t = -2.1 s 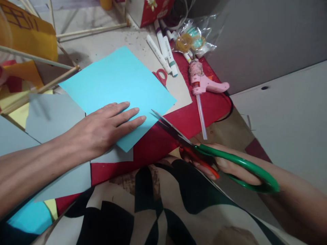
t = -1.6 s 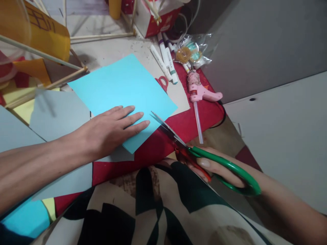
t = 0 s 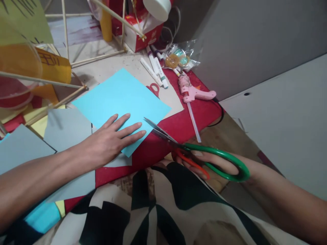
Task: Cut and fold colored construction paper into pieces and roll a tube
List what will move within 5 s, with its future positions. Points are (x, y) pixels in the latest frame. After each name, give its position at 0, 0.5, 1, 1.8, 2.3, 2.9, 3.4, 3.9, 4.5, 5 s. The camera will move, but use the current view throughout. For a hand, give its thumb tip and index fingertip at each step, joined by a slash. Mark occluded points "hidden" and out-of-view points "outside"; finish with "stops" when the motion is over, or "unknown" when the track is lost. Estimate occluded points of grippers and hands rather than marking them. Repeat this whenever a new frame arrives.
light blue paper sheet: (122, 108) (126, 107) (130, 108) (138, 91) hidden (130, 90) (162, 121) (160, 114) (153, 118) (158, 117)
large scissors with green and orange handles: (188, 149) hidden hidden (228, 146) (167, 121) (254, 128) stops
left hand: (118, 143)/(144, 133) (114, 143)/(145, 133) (111, 145)/(149, 131) (119, 135)/(138, 104) unknown

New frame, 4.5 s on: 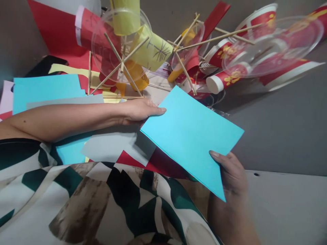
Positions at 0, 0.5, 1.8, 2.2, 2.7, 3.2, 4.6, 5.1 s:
light blue paper sheet: (192, 136) (195, 137) (215, 165) (202, 158) (186, 142) (191, 128) (202, 116) (197, 132)
left hand: (169, 112)/(163, 122) (168, 125)/(167, 126) (201, 120)/(186, 121) (185, 122)/(178, 127) (173, 116)/(165, 116) (169, 116)/(170, 108) (180, 124)/(164, 128) (171, 130)/(161, 128)

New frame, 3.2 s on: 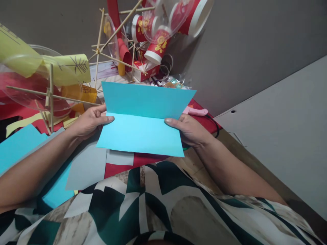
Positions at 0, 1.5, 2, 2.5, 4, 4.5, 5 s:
light blue paper sheet: (143, 118) (142, 105) (151, 118) (154, 130) (162, 99) (155, 106) (152, 107)
left hand: (118, 120)/(121, 110) (127, 123)/(119, 133) (127, 130)/(120, 133) (125, 129)/(124, 131) (114, 115)/(113, 117) (113, 108)/(113, 111) (123, 106)/(116, 109)
right hand: (165, 120)/(162, 122) (171, 114)/(167, 115) (190, 95)/(188, 102) (168, 106)/(173, 101) (197, 101)/(193, 100) (187, 108)/(185, 109) (170, 114)/(169, 116)

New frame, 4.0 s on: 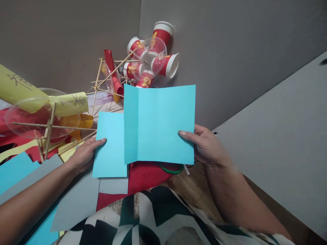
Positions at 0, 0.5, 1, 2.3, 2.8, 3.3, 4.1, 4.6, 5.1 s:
light blue paper sheet: (151, 128) (145, 134) (142, 135) (142, 148) (132, 150) (133, 151) (139, 143) (132, 139) (130, 135)
left hand: (109, 141)/(108, 143) (108, 137)/(108, 138) (117, 134)/(111, 136) (126, 145)/(121, 158) (122, 146)/(127, 151) (123, 149)/(133, 145) (127, 134)/(126, 136) (119, 134)/(120, 133) (118, 134)/(119, 133)
right hand: (179, 131)/(176, 129) (172, 135)/(172, 135) (159, 142)/(158, 142) (138, 116)/(139, 113) (122, 120)/(134, 118) (121, 121)/(135, 120) (126, 117)/(133, 118) (128, 127)/(124, 113) (147, 166)/(140, 159)

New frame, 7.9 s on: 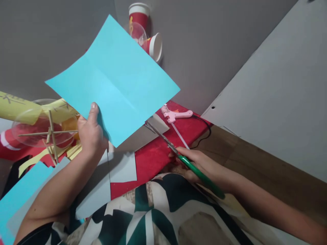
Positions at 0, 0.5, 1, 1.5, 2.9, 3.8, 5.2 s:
light blue paper sheet: (113, 82) (117, 82) (118, 83) (118, 89) (125, 98) (126, 98) (123, 95)
large scissors with green and orange handles: (178, 154) (172, 153) (172, 152) (168, 152) (167, 149) (166, 146) (154, 134)
left hand: (96, 103)/(90, 93) (96, 108)/(98, 103) (98, 108)/(99, 104) (99, 109)/(99, 107) (106, 113)/(109, 112) (109, 117)/(113, 115) (106, 111)/(109, 113)
right hand: (178, 171)/(178, 164) (166, 168)/(165, 158) (165, 167)/(172, 162) (162, 162)/(171, 163) (159, 157)/(165, 161) (161, 153)/(164, 159) (150, 141)/(158, 148)

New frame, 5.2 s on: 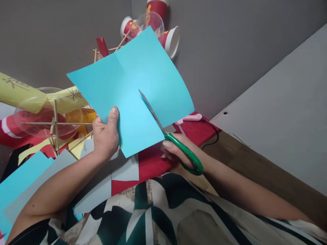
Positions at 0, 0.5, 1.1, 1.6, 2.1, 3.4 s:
light blue paper sheet: (135, 91) (124, 89) (123, 89) (126, 95) (129, 103) (129, 100)
large scissors with green and orange handles: (168, 136) (155, 128) (154, 128) (155, 127) (155, 128) (154, 125)
left hand: (117, 106)/(118, 109) (106, 101)/(110, 109) (106, 101)/(110, 108) (113, 103)/(116, 113) (117, 105)/(115, 120) (117, 106)/(117, 117)
right hand: (160, 142)/(166, 150) (146, 132)/(149, 141) (145, 132)/(147, 140) (143, 127)/(155, 143) (151, 122)/(152, 146) (144, 125)/(154, 146)

